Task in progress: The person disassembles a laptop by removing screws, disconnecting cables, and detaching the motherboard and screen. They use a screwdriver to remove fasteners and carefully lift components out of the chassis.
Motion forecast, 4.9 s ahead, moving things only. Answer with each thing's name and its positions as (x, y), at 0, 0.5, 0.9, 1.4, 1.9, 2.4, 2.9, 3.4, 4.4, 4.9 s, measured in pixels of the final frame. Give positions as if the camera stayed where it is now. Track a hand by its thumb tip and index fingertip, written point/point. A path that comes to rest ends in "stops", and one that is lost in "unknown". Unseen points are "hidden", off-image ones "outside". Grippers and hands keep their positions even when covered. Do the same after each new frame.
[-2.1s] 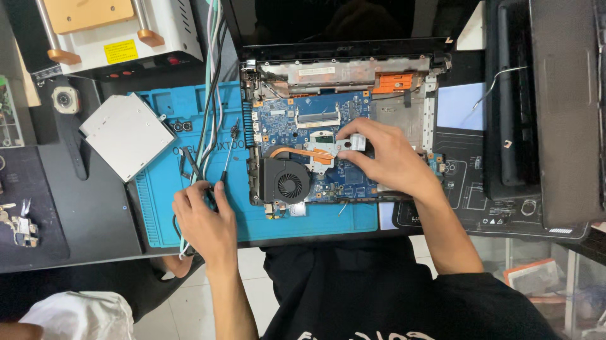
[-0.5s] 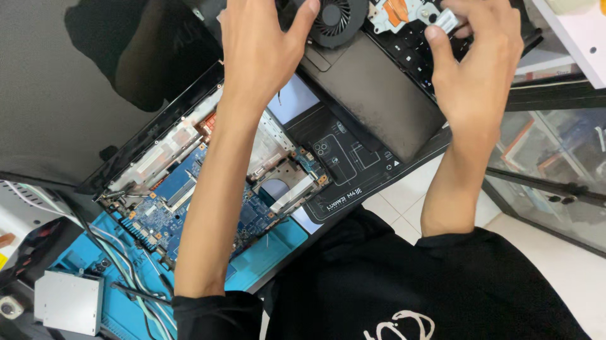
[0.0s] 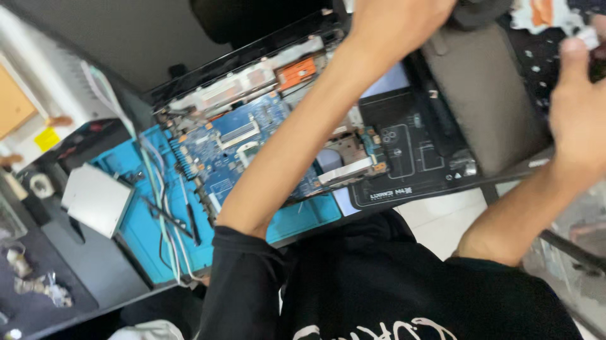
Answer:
cooling fan with copper heatsink: (463, 14) (395, 30) (395, 30) (395, 30) (395, 30) (395, 30) (395, 30) (395, 30) hidden hidden
blue motherboard: (241, 156) (241, 156) (241, 156) (245, 170) (235, 177) (250, 203) (256, 203) (270, 140) (530, 44) (558, 44)

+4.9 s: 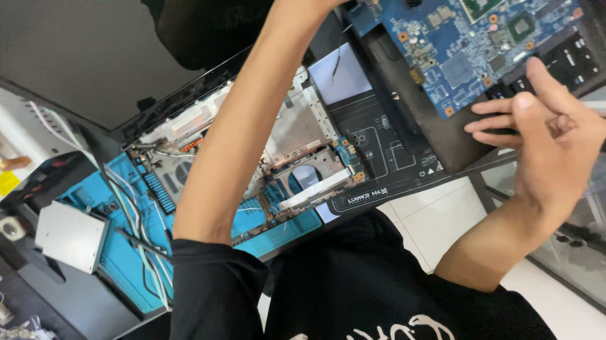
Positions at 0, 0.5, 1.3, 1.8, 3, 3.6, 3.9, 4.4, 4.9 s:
blue motherboard: (478, 40) (171, 120) stops
Acer laptop chassis with screen: (251, 146) (251, 146) (251, 146) (243, 137) (244, 140) (241, 135) (238, 135) (240, 137) (241, 139)
right hand: (524, 95)/(534, 59) (530, 108)/(525, 92) (262, 99)/(248, 74) (270, 36)/outside (252, 17)/outside (260, 17)/outside (261, 13)/outside (260, 10)/outside (256, 29)/(254, 10)

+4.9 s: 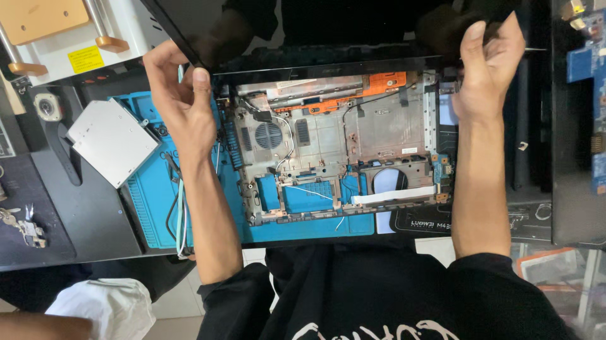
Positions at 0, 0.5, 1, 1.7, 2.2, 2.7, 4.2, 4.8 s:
left hand: (205, 65)/(184, 53) (203, 90)/(192, 58) (226, 114)/(221, 90) (234, 117)/(226, 91) (207, 62)/(191, 41) (206, 62)/(191, 51) (224, 65)/(200, 33) (224, 68)/(196, 35)
right hand: (475, 30)/(470, 10) (487, 22)/(470, 17) (486, 18)/(470, 17) (491, 18)/(475, 16) (475, 26)/outside (467, 17)/(463, 14) (451, 6)/outside (448, 23)/(463, 23)

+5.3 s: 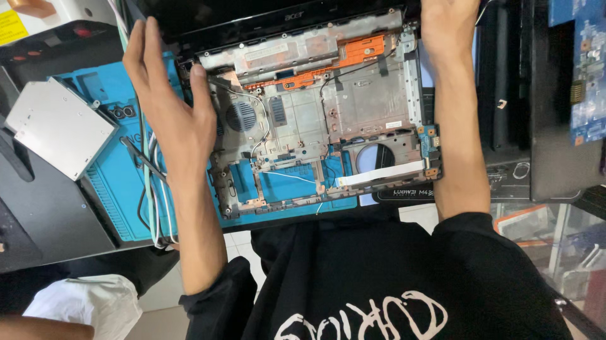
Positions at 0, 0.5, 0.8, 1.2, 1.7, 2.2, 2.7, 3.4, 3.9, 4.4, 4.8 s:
thin black antenna cable: (322, 98) (322, 98) (322, 98) (322, 98) (322, 98) (329, 98) (329, 91) (321, 70) (368, 79) (445, 43) (440, 17)
left hand: (195, 71)/(157, 29) (321, 175)/(331, 156) (331, 180)/(335, 166) (333, 173)/(339, 162) (338, 161)/(351, 146) (321, 137)/(329, 125) (333, 111)/(332, 103) (323, 70)/(319, 72) (399, 80)/(406, 69) (469, 48)/(470, 41) (469, 22)/(472, 14)

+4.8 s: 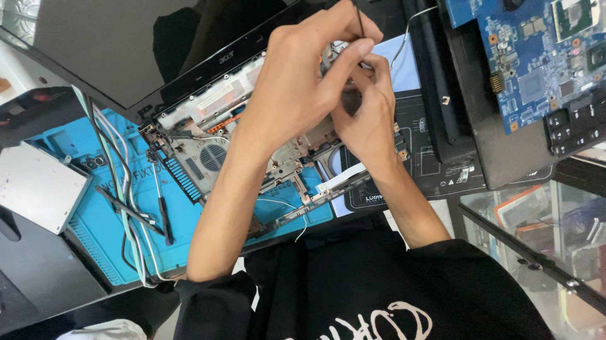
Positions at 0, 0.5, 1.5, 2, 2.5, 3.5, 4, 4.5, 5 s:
thin black antenna cable: (362, 30) (350, 36) (318, 49) (324, 67) (318, 59) (361, 64) (283, 112) (277, 119) (277, 119)
thin white antenna cable: (275, 201) (275, 201) (275, 201) (275, 201) (275, 201) (275, 201) (275, 201) (275, 201) (246, 196)
left hand: (366, 41)/(368, 34) (358, 49)/(369, 37) (320, 51)/(322, 49) (323, 71)/(324, 68) (310, 65)/(311, 66) (232, 178)/(230, 168) (248, 216)/(241, 197) (230, 206)/(219, 196) (227, 193)/(221, 193)
right hand: (331, 93)/(341, 59) (333, 90)/(344, 50) (341, 79)/(344, 53) (343, 53)/(350, 51) (346, 43)/(352, 37) (337, 68)/(328, 42) (295, 145)/(273, 142) (267, 204)/(259, 182) (257, 200)/(249, 182)

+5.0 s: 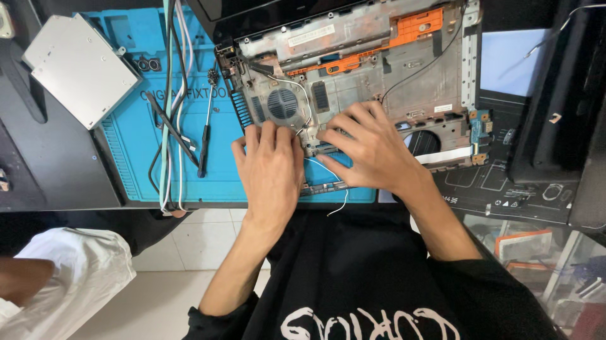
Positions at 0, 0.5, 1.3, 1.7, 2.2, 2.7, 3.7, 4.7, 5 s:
thin white antenna cable: (305, 151) (300, 131) (305, 152) (325, 147) (331, 142) (331, 142) (313, 149) (229, 132) (280, 123)
left hand: (296, 140)/(290, 138) (295, 133)/(293, 131) (313, 187)/(317, 177) (367, 191)/(374, 188) (370, 189)/(374, 181) (309, 142)/(307, 128) (313, 136)/(306, 137) (229, 106)/(221, 108) (284, 100)/(277, 100)
right hand: (320, 159)/(323, 138) (313, 157)/(305, 126) (314, 146)/(316, 118) (319, 146)/(320, 130) (319, 139)/(323, 131) (318, 140)/(324, 134) (322, 144)/(332, 140) (321, 132)/(317, 103) (320, 133)/(317, 103)

